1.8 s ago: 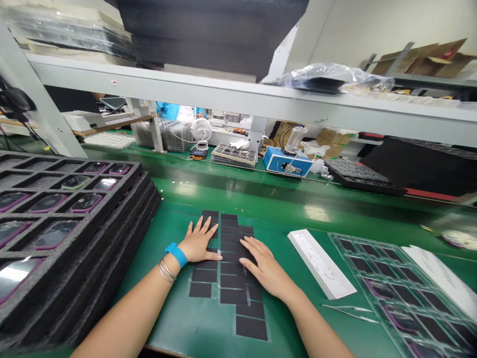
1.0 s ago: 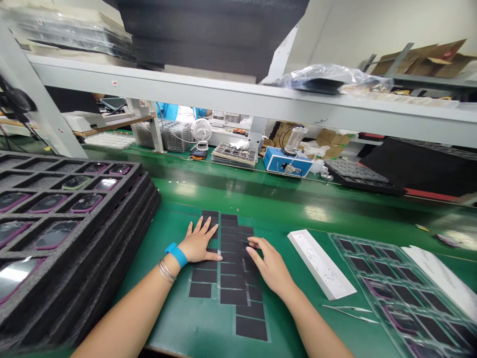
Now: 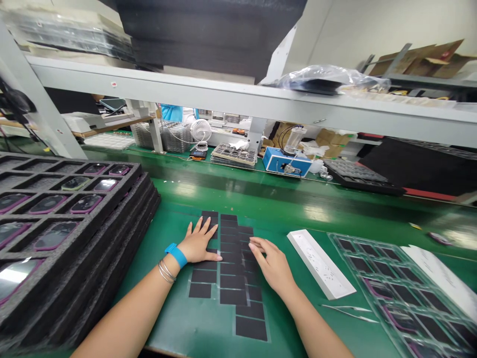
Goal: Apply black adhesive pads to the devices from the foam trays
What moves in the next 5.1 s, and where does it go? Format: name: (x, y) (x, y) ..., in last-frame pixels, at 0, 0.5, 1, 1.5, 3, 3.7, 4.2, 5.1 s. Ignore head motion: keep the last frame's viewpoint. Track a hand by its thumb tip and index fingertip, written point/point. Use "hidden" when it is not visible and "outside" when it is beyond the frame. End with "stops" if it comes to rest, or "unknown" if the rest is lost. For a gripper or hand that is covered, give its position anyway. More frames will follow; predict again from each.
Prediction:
right hand: (251, 244)/(247, 241) (251, 244)/(249, 247) (251, 245)/(249, 247) (252, 244)/(250, 243) (250, 246)/(248, 239) (251, 245)/(249, 239) (249, 247)/(246, 240) (237, 269)/(240, 241)

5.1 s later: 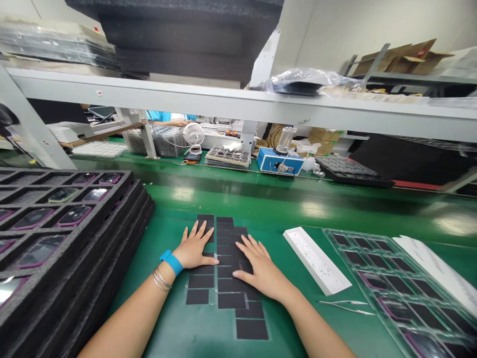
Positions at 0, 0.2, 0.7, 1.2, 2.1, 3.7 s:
strip of black adhesive pads: (228, 262) (228, 262) (228, 262) (228, 262) (228, 262) (233, 252)
long strip of black adhesive pads: (247, 280) (247, 280) (247, 280) (251, 272) (258, 268) (258, 271)

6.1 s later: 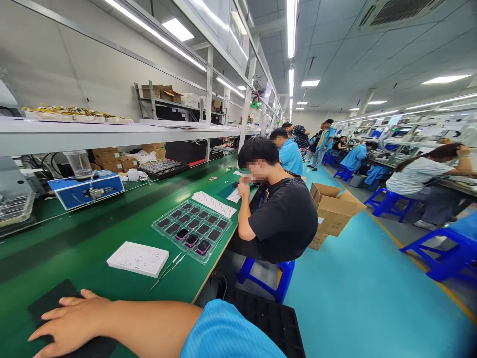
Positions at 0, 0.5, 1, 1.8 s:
right hand: outside/(28, 341) (41, 348)/(31, 344) (44, 328)/(47, 314) (51, 331)/(50, 321)

